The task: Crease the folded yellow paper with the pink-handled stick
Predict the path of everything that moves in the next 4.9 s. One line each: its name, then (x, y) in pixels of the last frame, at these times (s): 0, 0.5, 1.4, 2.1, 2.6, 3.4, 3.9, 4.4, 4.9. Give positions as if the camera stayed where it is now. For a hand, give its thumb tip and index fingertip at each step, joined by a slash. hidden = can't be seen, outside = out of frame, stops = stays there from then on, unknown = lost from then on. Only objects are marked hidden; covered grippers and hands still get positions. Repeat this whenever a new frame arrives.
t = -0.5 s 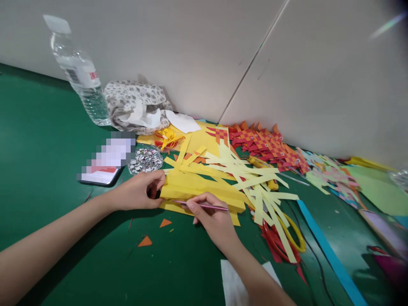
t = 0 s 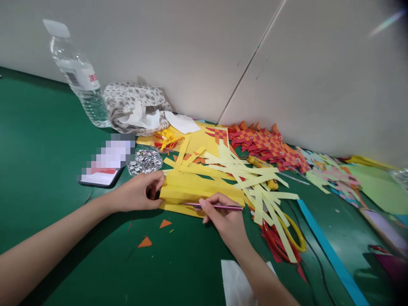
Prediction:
folded yellow paper: (200, 194) (199, 194) (201, 192) (201, 195) (203, 191) (200, 193) (196, 188) (193, 186) (204, 188)
pink-handled stick: (214, 207) (224, 207) (203, 207) (226, 205) (201, 206) (227, 206) (220, 201) (213, 200) (222, 200)
left hand: (160, 201)/(155, 190) (161, 201)/(154, 190) (161, 202)/(157, 191) (161, 202)/(156, 191) (161, 202)/(155, 191) (161, 201)/(156, 190) (162, 194)/(159, 193) (171, 208)/(179, 205) (182, 223)/(187, 207)
right hand: (201, 199)/(203, 209) (212, 199)/(216, 209) (188, 201)/(187, 207) (216, 197)/(219, 207) (188, 201)/(188, 208) (215, 196)/(220, 207) (211, 192)/(212, 199) (210, 199)/(207, 199) (206, 196)/(208, 199)

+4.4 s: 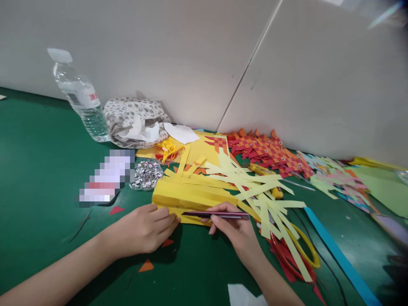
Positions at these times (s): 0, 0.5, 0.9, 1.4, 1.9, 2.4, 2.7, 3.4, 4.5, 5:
folded yellow paper: (194, 200) (206, 201) stops
pink-handled stick: (216, 215) (226, 215) (216, 213) (213, 214) (213, 215) (216, 215) (218, 216) (226, 215) (225, 214) (200, 217)
left hand: (172, 226)/(181, 221) (185, 242)/(189, 223) (180, 232)/(183, 222) (180, 232)/(183, 223) (179, 231)/(183, 224) (178, 232)/(182, 225) stops
right hand: (213, 214)/(209, 214) (209, 212)/(211, 214) (208, 208)/(208, 214) (205, 210)/(205, 217) (205, 210)/(206, 217) (208, 210)/(210, 218) (209, 210)/(211, 218) (217, 208)/(220, 216) (213, 208)/(214, 212) (193, 215)/(190, 216)

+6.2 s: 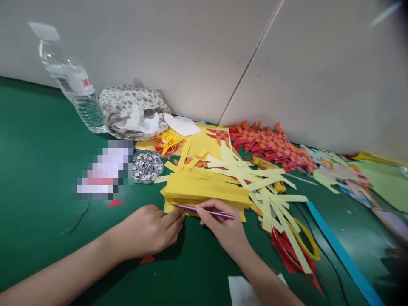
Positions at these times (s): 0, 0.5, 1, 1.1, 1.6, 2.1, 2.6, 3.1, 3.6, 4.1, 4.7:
pink-handled stick: (205, 212) (206, 209) (201, 211) (201, 211) (202, 211) (202, 211) (209, 212) (215, 211) (217, 209) (216, 209) (208, 213)
left hand: (179, 226)/(180, 220) (180, 223)/(175, 221) (179, 226)/(172, 228) (179, 225)/(171, 228) (178, 228)/(168, 235) (178, 223)/(164, 231) (177, 224)/(164, 232) (177, 225)/(164, 232) (181, 229)/(180, 222) (181, 233)/(184, 224) (181, 232)/(184, 223)
right hand: (197, 208)/(195, 211) (198, 205)/(196, 208) (193, 210)/(189, 209) (193, 209)/(189, 209) (194, 209)/(190, 210) (195, 209)/(191, 210) (201, 207)/(199, 212) (209, 206)/(208, 213) (210, 204)/(211, 210) (209, 203)/(210, 210) (202, 209)/(200, 212)

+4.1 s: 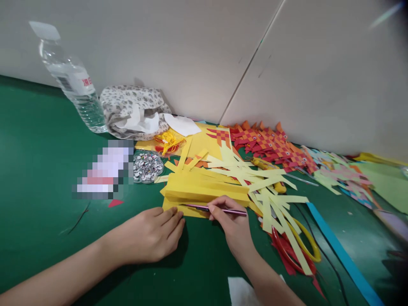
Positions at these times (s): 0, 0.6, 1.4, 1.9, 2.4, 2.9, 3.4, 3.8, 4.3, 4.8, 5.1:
pink-handled stick: (215, 210) (208, 214) (205, 211) (204, 213) (204, 212) (199, 213) (202, 214) (204, 214) (208, 213) (213, 209) (230, 212)
left hand: (181, 234)/(184, 224) (181, 232)/(184, 223) (180, 233)/(184, 224) (180, 233)/(184, 224) (175, 227)/(180, 215) (173, 226)/(178, 214) (171, 226)/(177, 215) (171, 225)/(177, 214) (174, 225)/(176, 214) (174, 225)/(177, 215) (177, 222)/(179, 212)
right hand: (209, 204)/(210, 210) (202, 209)/(200, 213) (200, 208)/(197, 210) (199, 210)/(196, 212) (197, 209)/(194, 211) (192, 214)/(189, 211) (196, 209)/(193, 212) (198, 209)/(195, 212) (201, 208)/(198, 213) (206, 204)/(203, 208) (222, 205)/(221, 211)

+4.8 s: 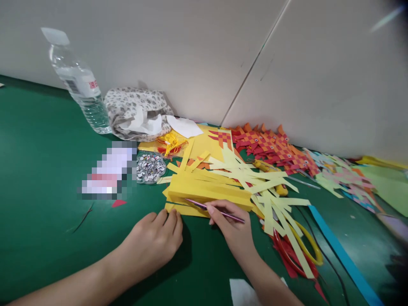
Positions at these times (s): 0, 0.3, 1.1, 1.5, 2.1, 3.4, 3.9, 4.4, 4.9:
folded yellow paper: (207, 196) (206, 196) (198, 193) (198, 192) (198, 192) (198, 192) (198, 192) (200, 195) (202, 197)
pink-handled stick: (215, 211) (232, 214) (224, 212) (224, 209) (223, 208) (224, 209) (230, 210) (237, 209) (244, 209)
left hand: (176, 226)/(179, 217) (180, 223)/(182, 213) (191, 238)/(200, 224) (189, 237)/(200, 223) (189, 236)/(201, 219) (190, 237)/(201, 222) (190, 236)/(201, 222) (183, 224)/(189, 219) (184, 211)/(185, 212)
right hand: (208, 206)/(206, 209) (223, 207)/(223, 213) (218, 205)/(218, 211) (218, 202)/(218, 209) (218, 203)/(218, 209) (219, 203)/(218, 209) (225, 203)/(225, 210) (237, 203)/(233, 207) (245, 201)/(242, 207)

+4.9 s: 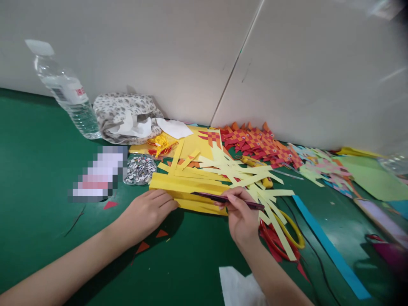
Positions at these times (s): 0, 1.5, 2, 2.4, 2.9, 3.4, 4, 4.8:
folded yellow paper: (191, 193) (187, 202) (188, 201) (189, 199) (188, 199) (186, 204) (187, 202) (188, 201)
pink-handled stick: (228, 201) (204, 216) (200, 227) (201, 228) (205, 230) (206, 224) (199, 226) (202, 229)
left hand: (174, 207)/(176, 208) (167, 213)/(168, 208) (170, 209)/(167, 209) (171, 209)/(168, 209) (172, 209)/(169, 210) (165, 214)/(168, 213) (165, 216)/(168, 213) (168, 211)/(168, 211)
right hand: (229, 193)/(227, 198) (208, 216)/(200, 213) (202, 230)/(188, 223) (203, 232)/(189, 224) (207, 234)/(193, 227) (211, 227)/(198, 219) (206, 228)/(190, 220) (207, 231)/(192, 225)

